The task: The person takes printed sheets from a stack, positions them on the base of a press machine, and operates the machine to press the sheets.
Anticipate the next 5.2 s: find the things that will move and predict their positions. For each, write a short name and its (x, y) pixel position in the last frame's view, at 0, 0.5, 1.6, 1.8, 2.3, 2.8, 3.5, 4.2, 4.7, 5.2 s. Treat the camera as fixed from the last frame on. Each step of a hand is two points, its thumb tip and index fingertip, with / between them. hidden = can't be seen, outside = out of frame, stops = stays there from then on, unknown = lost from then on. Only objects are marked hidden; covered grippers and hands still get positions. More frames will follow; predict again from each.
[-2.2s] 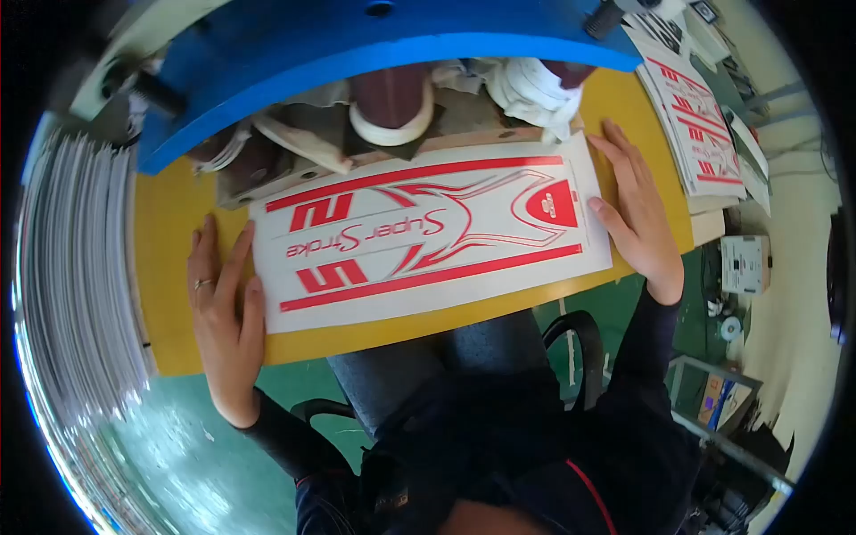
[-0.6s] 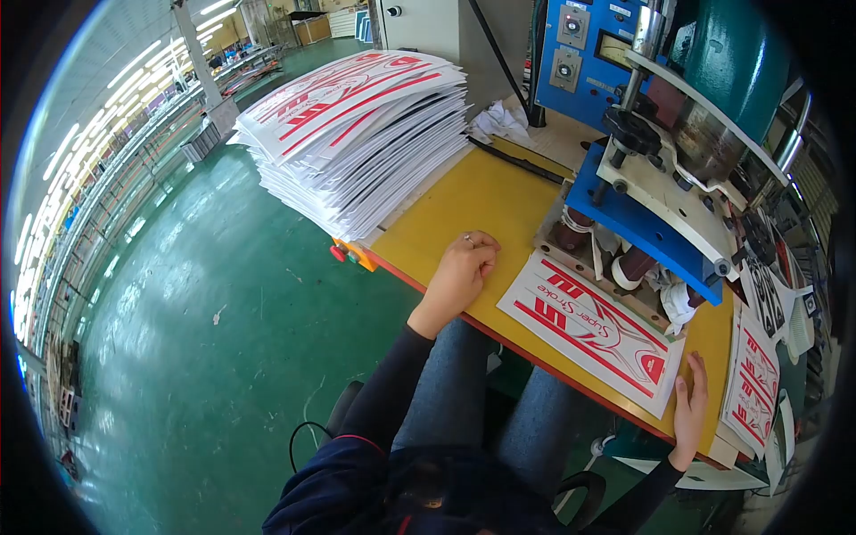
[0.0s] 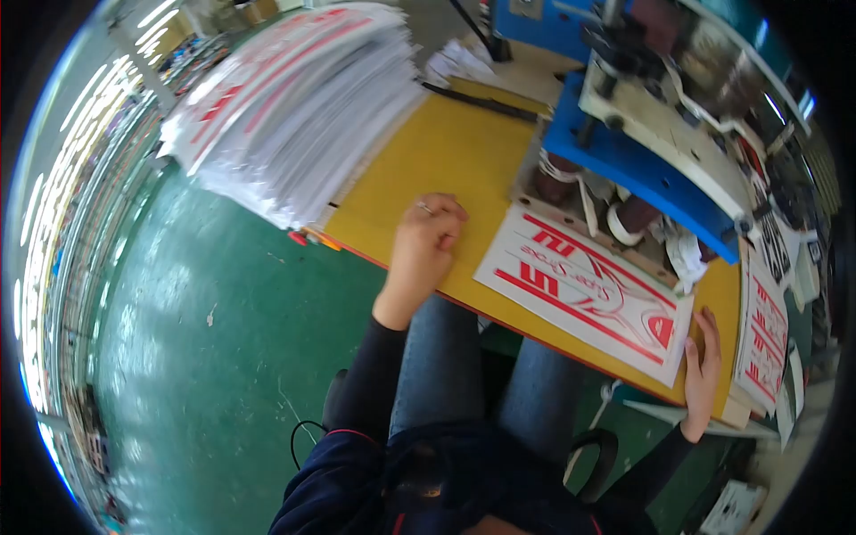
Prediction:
white sheet with red Super Stroke print: (588, 290) (588, 290) (608, 262) stops
left hand: (443, 237)/(442, 237) (438, 237)/(442, 240) (490, 243)/(507, 227) (493, 247)/(511, 238) (675, 477)/(691, 469) (665, 505)/(685, 499) (642, 524)/(675, 518) outside outside outside
right hand: (689, 341)/(697, 316) (689, 339)/(695, 316) (688, 330)/(690, 314) (698, 325)/(699, 311) (623, 513)/(642, 512) (588, 532)/(592, 533) (578, 528)/(581, 521) outside outside outside

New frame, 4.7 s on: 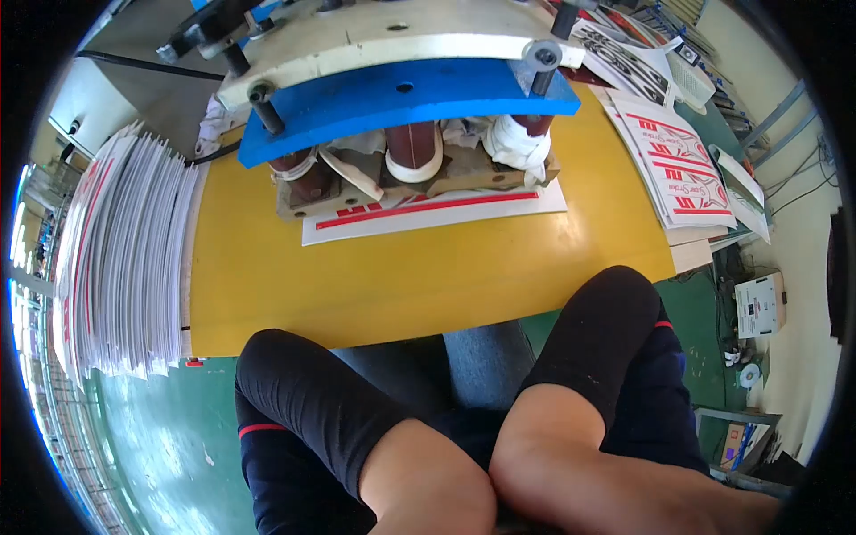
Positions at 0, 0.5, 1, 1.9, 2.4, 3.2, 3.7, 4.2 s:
left hand: outside outside outside (395, 403)/(385, 376) (378, 334)/(357, 310) (299, 260)/(302, 234) (308, 265)/(306, 233) (308, 266)/(308, 234)
right hand: outside outside outside (486, 376)/(474, 343) (443, 334)/(441, 291) (581, 213)/(572, 184) (578, 217)/(564, 194) (580, 213)/(565, 190)

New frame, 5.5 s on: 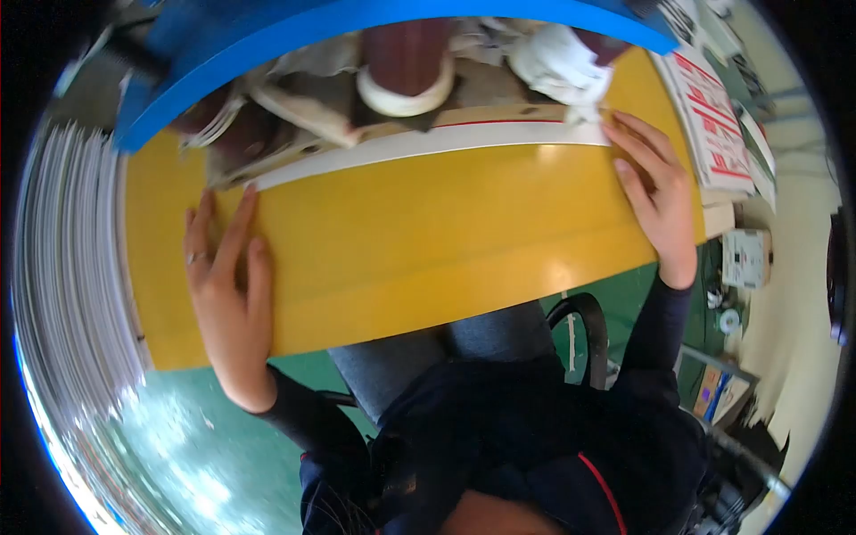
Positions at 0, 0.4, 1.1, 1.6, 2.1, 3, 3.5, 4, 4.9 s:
left hand: (250, 242)/(250, 190) (246, 243)/(249, 192) (246, 243)/(251, 192) (249, 243)/(250, 193) (250, 241)/(250, 195) (246, 241)/(251, 193) (247, 242)/(250, 194) (248, 244)/(248, 196) (245, 253)/(237, 207)
right hand: (623, 162)/(610, 127) (624, 163)/(612, 129) (625, 163)/(610, 128) (626, 160)/(609, 126) (627, 160)/(609, 125) (627, 161)/(609, 126) (626, 160)/(610, 127) (627, 160)/(609, 125) (631, 165)/(632, 117)

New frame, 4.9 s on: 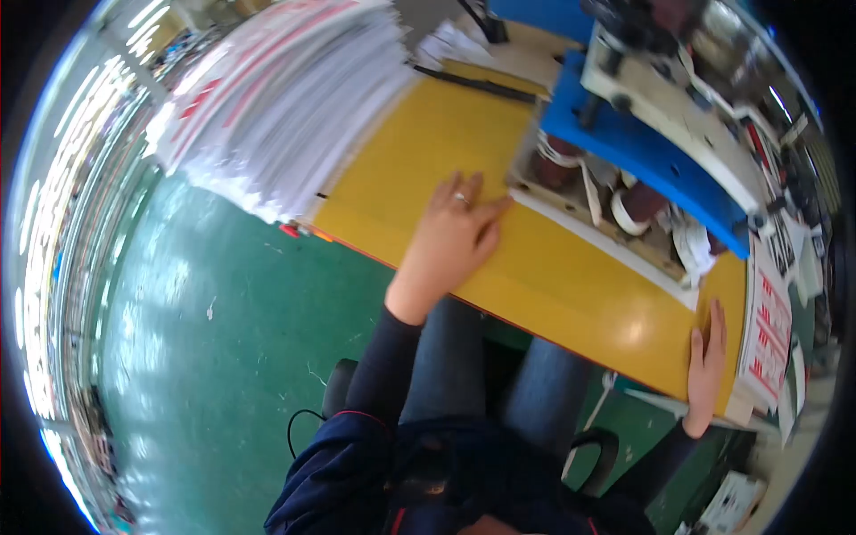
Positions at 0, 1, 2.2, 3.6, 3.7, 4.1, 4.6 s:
white sheet with red Super Stroke print: (609, 246) (609, 246) (609, 246) (150, 4) outside (228, 31) (94, 178)
left hand: (488, 224)/(505, 198) (470, 219)/(485, 208) (488, 233)/(508, 220) unknown
right hand: (700, 331)/(714, 303) (727, 360)/(744, 328) (725, 355)/(738, 332) (723, 346)/(725, 327) (724, 346)/(725, 327) (720, 343)/(718, 326) (719, 340)/(716, 325)

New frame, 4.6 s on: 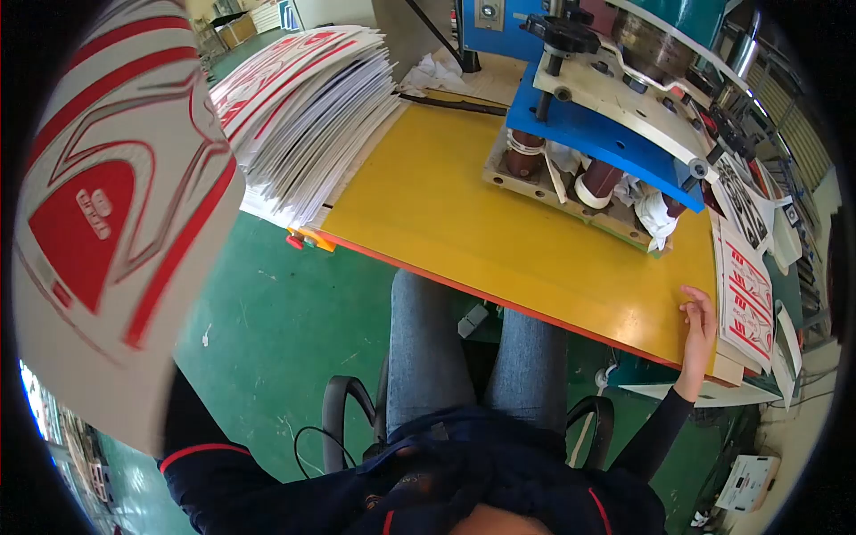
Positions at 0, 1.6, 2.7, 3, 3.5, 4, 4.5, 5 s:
white sheet with red Super Stroke print: (745, 294) (706, 300) (562, 272) (558, 274) (556, 274) (558, 261) (557, 274) (562, 274)
right hand: (691, 303)/(686, 291) (673, 330)/(672, 310) (665, 301)/(669, 271) stops

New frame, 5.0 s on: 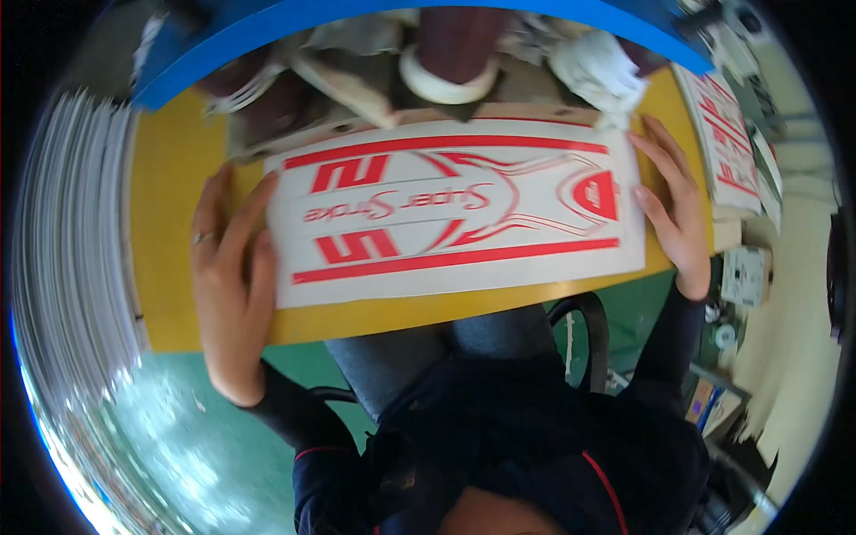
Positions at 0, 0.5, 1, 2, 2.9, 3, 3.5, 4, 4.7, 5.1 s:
white sheet with red Super Stroke print: (457, 209) (485, 205) (487, 201) (473, 207) (473, 206) (462, 209) (464, 205) (458, 206) stops
left hand: (254, 239)/(268, 184) (257, 234)/(267, 182) (257, 234)/(265, 185) (258, 236)/(267, 187) (260, 236)/(267, 187) (259, 236)/(267, 187) (257, 238)/(269, 186) (260, 240)/(269, 187) (253, 244)/(236, 193) (253, 248)/(242, 198)

